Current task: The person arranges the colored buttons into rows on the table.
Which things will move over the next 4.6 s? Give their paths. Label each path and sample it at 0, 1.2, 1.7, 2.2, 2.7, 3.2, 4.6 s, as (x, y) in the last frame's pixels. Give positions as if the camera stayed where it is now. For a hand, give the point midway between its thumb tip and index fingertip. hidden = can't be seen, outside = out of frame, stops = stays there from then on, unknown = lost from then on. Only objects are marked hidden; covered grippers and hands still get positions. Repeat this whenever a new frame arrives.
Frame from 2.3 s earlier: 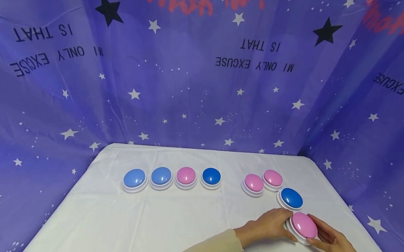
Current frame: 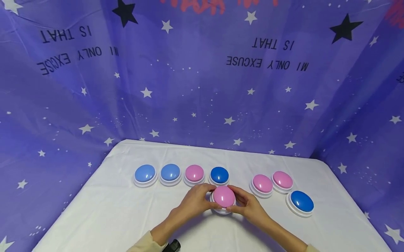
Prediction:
left hand: (219, 200) (216, 197) (245, 193) (285, 204) (303, 211) (294, 211) (299, 206)
right hand: (227, 198) (225, 199) (255, 196) (302, 205) (327, 216) (315, 210) (310, 206)

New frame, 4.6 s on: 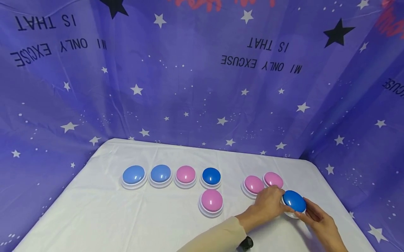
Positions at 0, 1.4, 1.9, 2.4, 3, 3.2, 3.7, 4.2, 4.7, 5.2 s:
dark blue button with white base: (294, 203) (231, 194) (194, 195) (180, 196) (181, 201) stops
left hand: (289, 207) (227, 196) (190, 197) (175, 200) (176, 206) (176, 205) (177, 206) (182, 198) (218, 190) (240, 188)
right hand: (300, 207) (237, 194) (200, 195) (185, 196) (185, 202) (185, 201) (185, 202) (194, 195) (238, 188) (264, 192)

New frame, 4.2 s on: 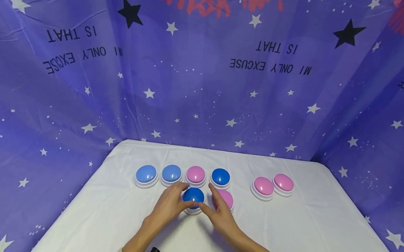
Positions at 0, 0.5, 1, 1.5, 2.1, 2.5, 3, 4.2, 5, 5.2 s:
pink button with white base: (263, 188) (263, 188) (263, 188) (263, 188) (264, 187) (264, 187) (263, 186) (256, 186) (213, 181) (198, 184)
left hand: (192, 197) (227, 190) (249, 188) (252, 188) (258, 190) (259, 189) (259, 189) (253, 189) (209, 183) (194, 185)
right hand: (203, 194) (247, 188) (273, 193) (271, 192) (269, 192) (268, 191) (268, 190) (261, 189) (217, 183) (202, 184)

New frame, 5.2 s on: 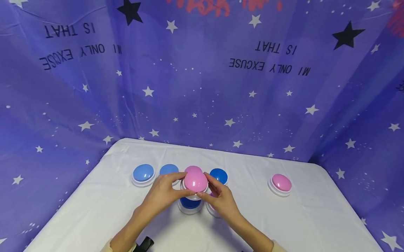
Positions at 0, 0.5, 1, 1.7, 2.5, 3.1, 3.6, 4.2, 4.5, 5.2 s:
pink button with white base: (195, 183) (168, 189) (160, 195) stops
left hand: (191, 184) (163, 191) (155, 197) (155, 199) (159, 192) (213, 181) (249, 177) (266, 181) (268, 181) (276, 185)
right hand: (200, 184) (171, 189) (163, 195) (163, 197) (170, 191) (238, 179) (281, 182) (290, 187) (288, 187) (284, 186)

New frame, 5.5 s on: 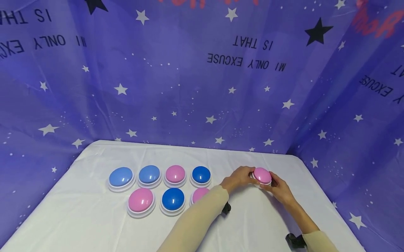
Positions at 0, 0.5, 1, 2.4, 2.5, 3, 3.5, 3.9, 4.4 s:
pink button with white base: (262, 176) (263, 177) (264, 176) (225, 182) (217, 182) (178, 181) (146, 186) (122, 192) (106, 198)
left hand: (258, 179) (260, 176) (260, 176) (222, 183) (213, 182) (174, 182) (138, 188) (114, 194) (97, 201)
right hand: (265, 179) (268, 178) (268, 177) (229, 183) (221, 182) (184, 181) (150, 185) (125, 192) (109, 198)

